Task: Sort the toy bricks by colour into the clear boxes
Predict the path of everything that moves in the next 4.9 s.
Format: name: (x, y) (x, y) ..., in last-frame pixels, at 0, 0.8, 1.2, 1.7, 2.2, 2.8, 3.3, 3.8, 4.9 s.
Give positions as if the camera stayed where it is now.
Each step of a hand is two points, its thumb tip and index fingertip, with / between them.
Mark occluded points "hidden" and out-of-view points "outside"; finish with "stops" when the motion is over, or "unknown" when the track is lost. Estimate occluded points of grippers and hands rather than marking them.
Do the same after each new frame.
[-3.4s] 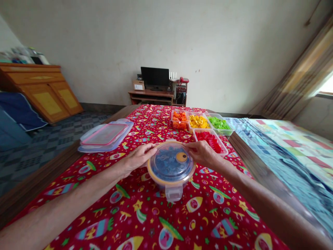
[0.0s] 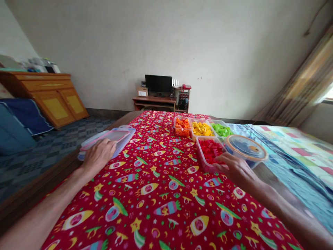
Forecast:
clear box of red bricks: (212, 153) (187, 163) (181, 175) (181, 175) (181, 175) (181, 176) (180, 177) (179, 176) (202, 168)
pink lid: (108, 140) (131, 127) (157, 141) (178, 169) (178, 169) (180, 170) (180, 170) (179, 169) (203, 163)
left hand: (116, 146)/(117, 148) (118, 132)/(116, 126) (135, 138)/(136, 135) (162, 160)/(161, 161) (157, 158)/(159, 158) (163, 184)/(166, 160) (162, 182)/(172, 167) (162, 184)/(171, 168) (191, 173)/(195, 155)
right hand: (217, 165)/(216, 167) (167, 176)/(166, 181) (207, 135)/(201, 125) (201, 147)/(194, 147) (198, 149)/(196, 156) (187, 150)/(185, 150) (187, 150)/(186, 147) (189, 148)/(188, 152) (202, 149)/(198, 143)

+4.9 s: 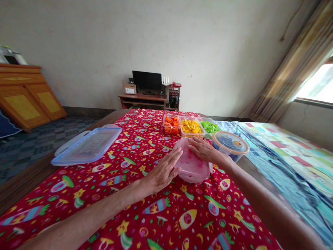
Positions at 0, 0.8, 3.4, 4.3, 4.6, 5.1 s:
clear box of red bricks: (191, 165) (191, 165) (196, 156) stops
pink lid: (191, 160) (190, 158) (196, 150) stops
clear box of orange bricks: (172, 125) (172, 125) hidden (162, 165) stops
right hand: (190, 147)/(187, 141) (206, 165)/(203, 152) unknown

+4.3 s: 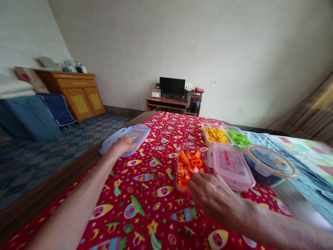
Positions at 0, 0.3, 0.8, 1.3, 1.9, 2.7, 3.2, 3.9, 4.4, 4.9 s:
clear lid: (127, 138) (127, 138) (129, 135) (139, 117) (158, 113) (193, 163) (192, 166) stops
left hand: (134, 144)/(134, 139) (133, 146)/(131, 137) (128, 134)/(126, 132) (134, 125)/(134, 118) (144, 121)/(149, 112) (184, 162)/(177, 167) (182, 165)/(171, 173) (183, 164)/(180, 164) (180, 162)/(186, 149) (182, 154)/(185, 144)
right hand: (197, 193)/(194, 196) (200, 195)/(196, 198) (205, 183)/(204, 184) (237, 184)/(213, 171) (235, 187)/(221, 174) (210, 165)/(208, 168) (210, 168)/(209, 172) (211, 168)/(209, 172) (215, 166)/(208, 171) (211, 168)/(207, 172)

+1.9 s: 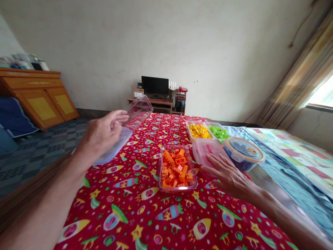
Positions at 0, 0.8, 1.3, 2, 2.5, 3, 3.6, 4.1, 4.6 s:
clear lid: (136, 114) (176, 161) (176, 164) (176, 165) (176, 166) (177, 167) (188, 142) (201, 127) (195, 137)
left hand: (120, 123)/(127, 114) (167, 162)/(160, 168) (165, 165)/(155, 175) (166, 164)/(164, 165) (164, 163)/(171, 149) (166, 154)/(169, 144) (164, 148)/(166, 147) (167, 160)/(170, 156) (172, 150)/(163, 154)
right hand: (216, 178)/(204, 168) (192, 161)/(191, 164) (193, 164)/(192, 168) (194, 164)/(193, 168) (197, 162)/(192, 167) (194, 164)/(191, 168) (205, 145)/(199, 138) (209, 137)/(204, 129) (209, 139)/(202, 130)

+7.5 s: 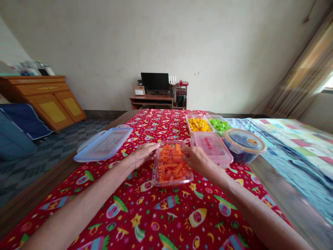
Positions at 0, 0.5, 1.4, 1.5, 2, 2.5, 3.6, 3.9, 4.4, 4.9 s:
clear box of orange bricks: (173, 166) (171, 166) (215, 139) (214, 140) (210, 139) stops
clear lid: (173, 162) (171, 162) (217, 130) (215, 132) stops
clear box of yellow bricks: (199, 125) (199, 125) (199, 125) (199, 125) (199, 125) (194, 122) (169, 155) (166, 171) (165, 174) (165, 174)
left hand: (163, 145)/(157, 152) (161, 146)/(158, 155) (174, 158)/(179, 161) (171, 156)/(175, 159) (166, 147)/(171, 150) (190, 134)/(191, 134) (146, 171)/(148, 177) (140, 189)/(147, 184) (120, 150)/(116, 150) (113, 153)/(116, 150)
right hand: (188, 156)/(186, 161) (185, 155)/(179, 147) (227, 128)/(224, 119) (227, 130)/(224, 122) (235, 121)/(234, 120) (235, 112)/(229, 110) (218, 123)/(211, 119) (212, 127)/(206, 122) (206, 131)/(200, 128) (204, 133)/(198, 133)

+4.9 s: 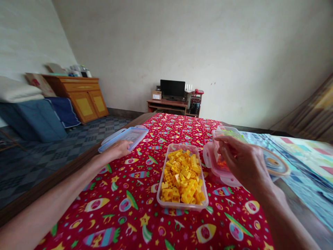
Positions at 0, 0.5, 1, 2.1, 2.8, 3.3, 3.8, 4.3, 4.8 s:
blue-rimmed lid with black writing: (125, 139) (126, 137) (131, 121) (181, 172) (179, 174) (180, 175) (181, 174) (181, 174) (181, 166)
left hand: (131, 150)/(134, 148) (122, 141)/(122, 139) (121, 131)/(123, 131) (162, 179)/(154, 195) (175, 146)/(179, 139) (186, 152)/(189, 146) (179, 146)/(179, 142) (176, 149)/(172, 142) (169, 158)/(164, 149)
right hand: (224, 145)/(216, 143) (220, 147)/(213, 146) (203, 154)/(195, 153) (206, 178)/(201, 165) (194, 176)/(190, 163) (188, 180)/(185, 162) (191, 206)/(186, 180) (193, 216)/(187, 184) (205, 196)/(186, 178)

